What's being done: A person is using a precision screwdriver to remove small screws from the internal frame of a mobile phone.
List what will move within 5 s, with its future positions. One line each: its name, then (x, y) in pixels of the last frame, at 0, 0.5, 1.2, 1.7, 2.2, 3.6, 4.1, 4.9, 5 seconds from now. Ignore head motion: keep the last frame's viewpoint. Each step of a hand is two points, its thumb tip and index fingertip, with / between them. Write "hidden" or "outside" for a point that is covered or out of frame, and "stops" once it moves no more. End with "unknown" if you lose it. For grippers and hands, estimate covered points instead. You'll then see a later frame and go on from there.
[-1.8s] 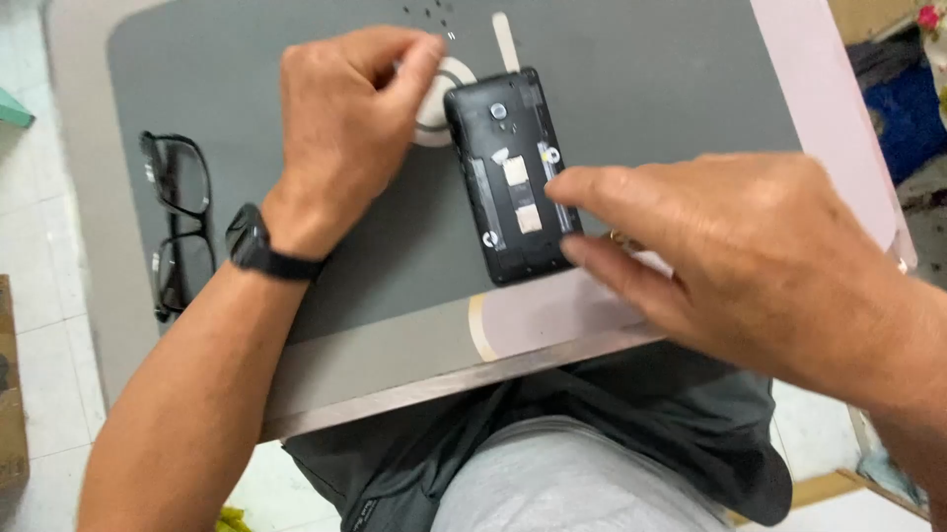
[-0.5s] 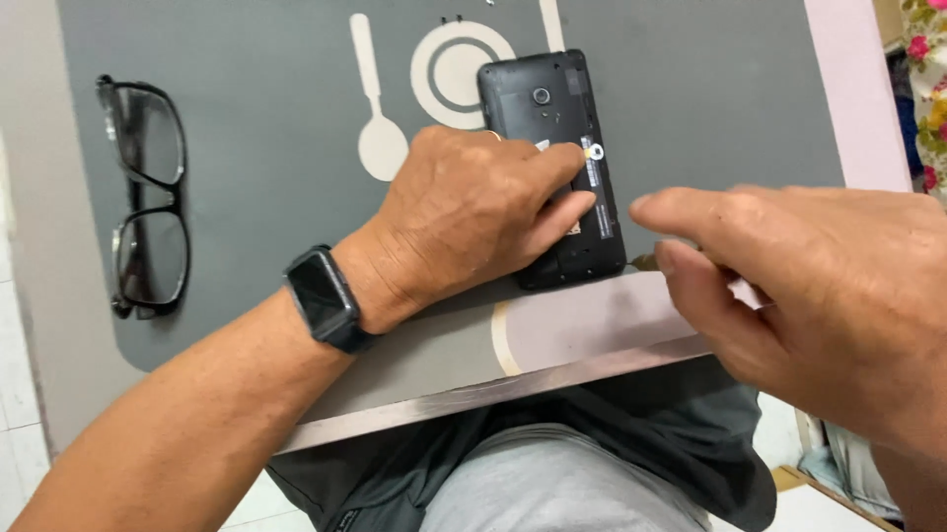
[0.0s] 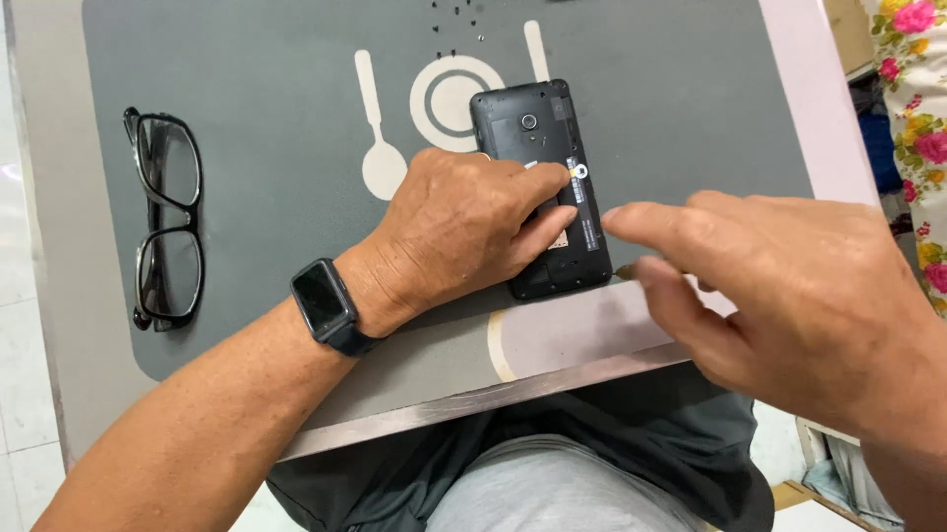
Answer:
gold precision screwdriver: (630, 270) (635, 276) (684, 271) (632, 275) (691, 270) (659, 282) (631, 280) (688, 275) (685, 277)
left hand: (563, 207)/(533, 200) (559, 206)/(533, 198) (560, 203)/(543, 192) (563, 204)/(546, 186) (566, 204)/(540, 193) (567, 202)/(534, 199) (567, 200)/(530, 203) (566, 203)/(542, 192) (566, 203)/(544, 190)
right hand: (659, 249)/(618, 223) (671, 254)/(616, 232) (648, 253)/(626, 221) (647, 258)/(646, 213) (690, 250)/(638, 219) (663, 280)/(617, 244) (656, 279)/(625, 246) (677, 263)/(635, 226) (641, 283)/(630, 228)

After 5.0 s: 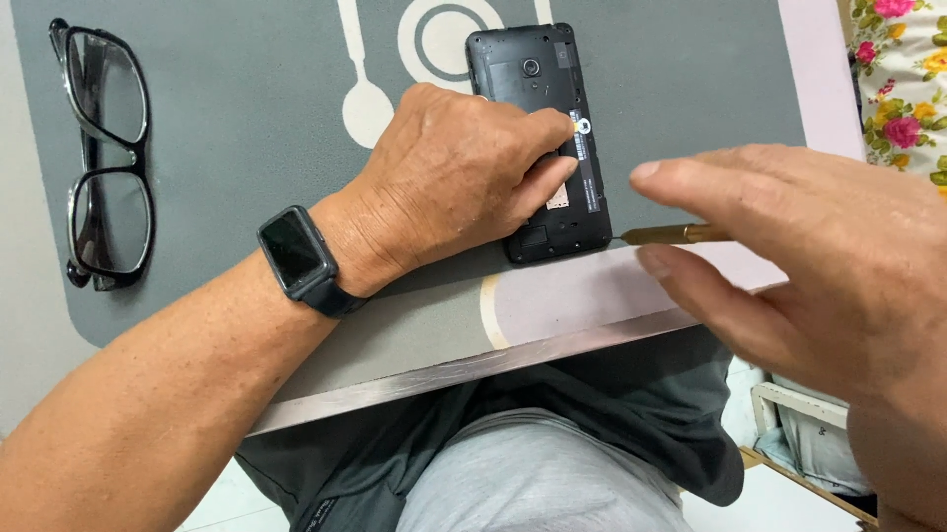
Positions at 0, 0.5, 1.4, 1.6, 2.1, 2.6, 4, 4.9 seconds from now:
gold precision screwdriver: (698, 233) (709, 226) (715, 229) (724, 232) (711, 231) (697, 228) (707, 227) (737, 20)
right hand: (648, 241)/(643, 179) (662, 224)/(664, 175) (693, 214)/(658, 172) (671, 224)/(665, 179) (698, 207)/(655, 178) (679, 204)/(649, 177) (671, 211)/(661, 167) outside

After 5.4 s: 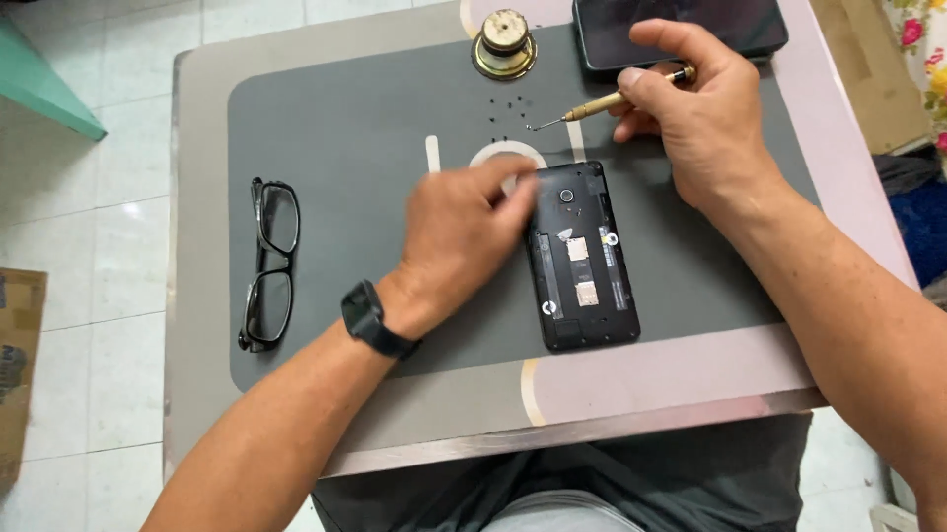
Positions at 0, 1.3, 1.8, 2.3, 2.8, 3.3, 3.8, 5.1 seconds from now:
gold precision screwdriver: (610, 100) (613, 105) (617, 103) (625, 105) (607, 117) (635, 104) hidden hidden
left hand: (527, 180)/(535, 171) (516, 141)/(505, 165) (481, 93)/(495, 97) (487, 198)/(481, 214) (486, 195)/(494, 192) (477, 157)/(477, 133) (485, 145)/(478, 142) (440, 117)/(441, 154)
right hand: (624, 77)/(629, 37) (624, 86)/(626, 40) (630, 81)/(628, 39) (636, 79)/(634, 43) (664, 103)/(649, 118) (651, 80)/(651, 57) (624, 134)/(645, 147) unknown

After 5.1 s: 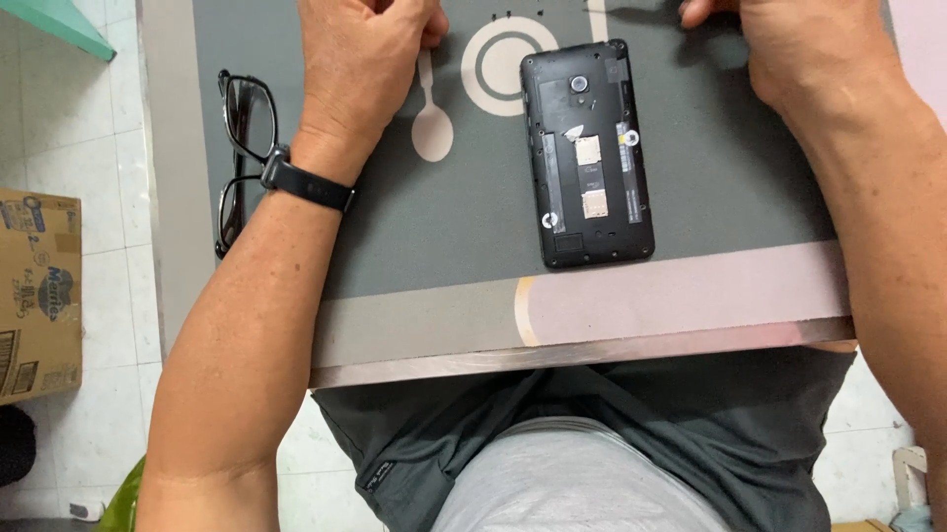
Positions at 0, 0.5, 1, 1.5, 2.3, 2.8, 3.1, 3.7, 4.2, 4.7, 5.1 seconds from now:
gold precision screwdriver: hidden hidden outside outside outside outside outside outside outside (643, 52) (666, 6)
left hand: outside/(434, 37) outside/(439, 42) outside/(454, 21) outside/(459, 12) (440, 11)/outside (449, 5)/outside (452, 10)/outside (448, 11)/outside (445, 12)/outside (444, 15)/outside (468, 25)/outside

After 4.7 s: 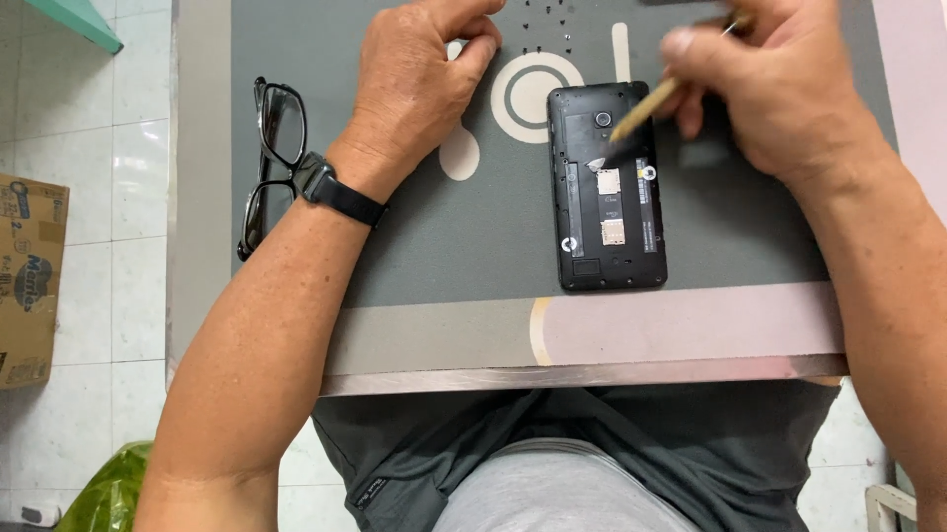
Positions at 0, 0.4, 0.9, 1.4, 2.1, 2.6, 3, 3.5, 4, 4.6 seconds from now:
gold precision screwdriver: (663, 92) (686, 52) (694, 41) (697, 37) (696, 36) (697, 36) (706, 26) (702, 27) (700, 26) (690, 24)
left hand: (477, 41)/(500, 15) (497, 52)/(510, 16) (522, 44)/(514, 38) (495, 57)/(539, 47) (492, 56)/(529, 50) (493, 57)/(530, 55) (488, 49)/(534, 36) (516, 67)/(553, 57) (529, 73)/(559, 70) (526, 67)/(560, 67)
right hand: (665, 45)/(674, 39) (703, 5)/outside outside/(726, 11) outside/(728, 18) outside/(726, 23) outside/(728, 22) outside/(754, 1) outside/(733, 7) outside/(727, 15) outside/(721, 26)

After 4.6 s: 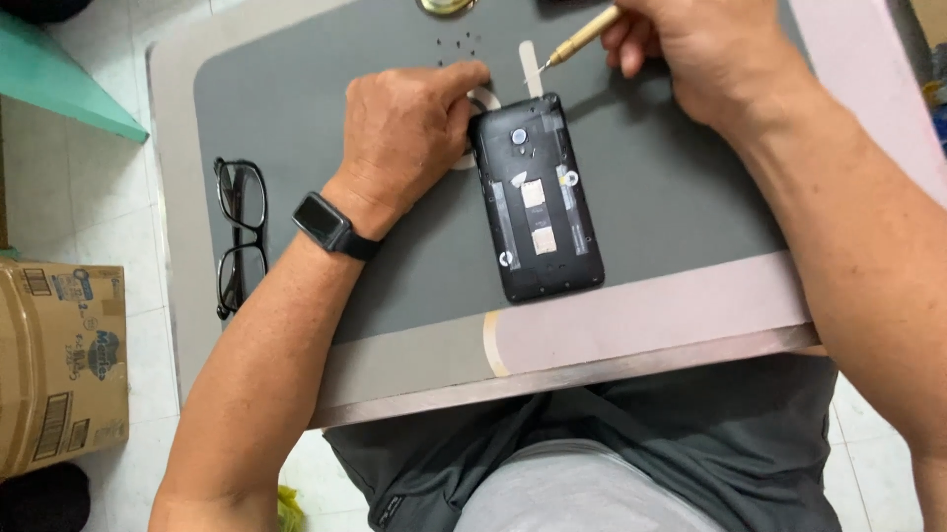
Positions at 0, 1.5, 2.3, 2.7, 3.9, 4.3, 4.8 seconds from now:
gold precision screwdriver: (592, 28) (614, 15) (683, 163) (626, 290) (539, 294) (530, 297) (568, 288)
left hand: (444, 101)/(476, 94) (356, 125)/(365, 126) (489, 215)/(418, 229) (531, 237)/(429, 229) (553, 213)/(450, 216) (556, 216)/(453, 213) (495, 197)/(423, 218)
right hand: outside/(620, 24) outside (701, 106)/outside (594, 269)/(587, 226) (556, 259)/(513, 236) (552, 269)/(511, 278) (574, 263)/(525, 252)

